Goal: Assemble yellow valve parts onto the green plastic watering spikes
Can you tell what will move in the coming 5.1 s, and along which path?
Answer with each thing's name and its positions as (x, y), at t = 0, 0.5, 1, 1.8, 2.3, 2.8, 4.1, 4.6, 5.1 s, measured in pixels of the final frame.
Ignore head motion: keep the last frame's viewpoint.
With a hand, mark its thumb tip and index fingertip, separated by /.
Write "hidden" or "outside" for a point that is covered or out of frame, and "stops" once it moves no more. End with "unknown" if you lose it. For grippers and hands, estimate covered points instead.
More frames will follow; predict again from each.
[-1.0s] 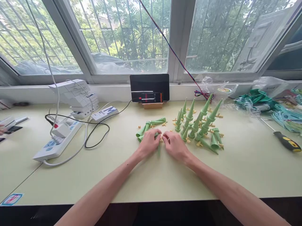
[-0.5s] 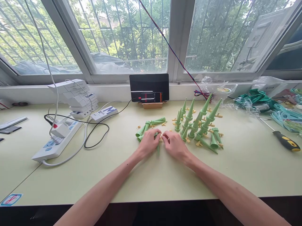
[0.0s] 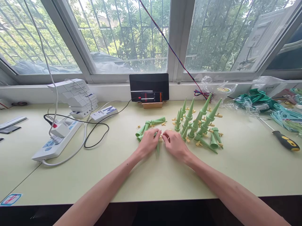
green plastic watering spike: (158, 143) (156, 138) (156, 138) (157, 137) stops
small yellow valve part: (161, 137) (161, 134) (161, 134) (162, 134) (163, 131) stops
left hand: (161, 131)/(161, 138) (158, 130)/(161, 130) (159, 130)/(161, 131) (161, 131)/(162, 128) stops
right hand: (164, 136)/(164, 140) (166, 134)/(165, 138) (165, 134)/(164, 138) (165, 134)/(163, 138) (165, 132)/(164, 133) (165, 132)/(164, 132) (165, 131)/(164, 135) (165, 130)/(165, 136) (166, 129)/(171, 138)

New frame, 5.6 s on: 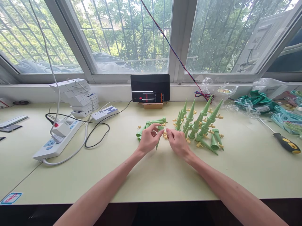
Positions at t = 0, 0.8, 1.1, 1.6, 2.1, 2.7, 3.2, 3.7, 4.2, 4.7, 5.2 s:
right hand: (167, 128)/(170, 140) (167, 129)/(169, 140) (165, 130)/(166, 135) (167, 128)/(170, 138) (167, 127)/(169, 140) (165, 129)/(167, 136) (166, 128)/(167, 136) (166, 129)/(167, 137) (166, 129)/(166, 135) (166, 129)/(169, 138) (164, 131)/(165, 135)

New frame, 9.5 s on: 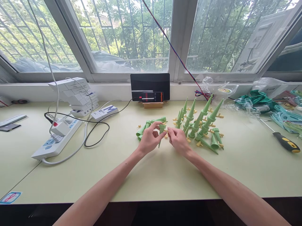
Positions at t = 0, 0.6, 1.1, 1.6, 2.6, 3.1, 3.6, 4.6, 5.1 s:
green plastic watering spike: (161, 133) (161, 134) (162, 134) (162, 134) (162, 133) (162, 136) (160, 134) (166, 132) (171, 132)
left hand: (167, 133)/(164, 126) (167, 132)/(164, 127) (168, 133)/(164, 128) (167, 132)/(164, 127) (160, 138)/(164, 130) (162, 138)/(166, 130) (162, 131)/(161, 128) (162, 127)/(158, 139) (161, 126)/(162, 139)
right hand: (167, 127)/(172, 138) (167, 126)/(172, 138) (168, 126)/(170, 138) (168, 126)/(171, 138) (160, 138)/(165, 147) (162, 137)/(162, 143) (162, 136)/(161, 140) (168, 133)/(166, 132) (177, 122)/(180, 131)

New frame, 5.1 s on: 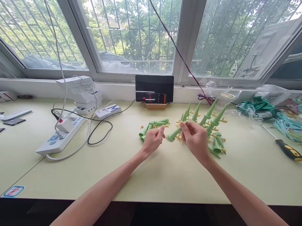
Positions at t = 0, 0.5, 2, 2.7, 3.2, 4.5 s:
green plastic watering spike: (175, 134) (186, 123) (191, 126) stops
left hand: (165, 127)/(164, 141) (165, 126)/(165, 140) (167, 129)/(166, 142) (167, 130)/(166, 142) (159, 126)/(159, 138) (167, 133)/(158, 144)
right hand: (181, 124)/(184, 133) (194, 111)/(197, 120) (191, 117)/(197, 125) (194, 111)/(194, 111) (162, 127)/(160, 129) (156, 123)/(156, 122)

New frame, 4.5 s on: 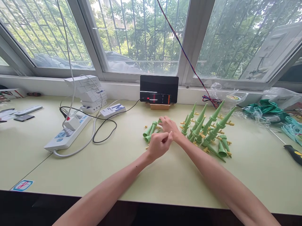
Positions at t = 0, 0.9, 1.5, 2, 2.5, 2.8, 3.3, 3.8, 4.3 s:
green plastic watering spike: (160, 122) (170, 135) (163, 133) (158, 129) (161, 132) stops
left hand: (172, 134)/(162, 144) (171, 128)/(171, 129) (163, 122)/(161, 130) (157, 117)/(156, 124) (160, 119)/(160, 127) (160, 119)/(160, 127) (161, 120)/(161, 128) stops
right hand: (160, 123)/(160, 123) (170, 130)/(167, 127) (174, 131)/(169, 129) (171, 135)/(169, 129) (167, 133)/(168, 134) (167, 135)/(165, 134) (166, 137)/(162, 136) (166, 136)/(164, 135) (164, 138)/(163, 137)

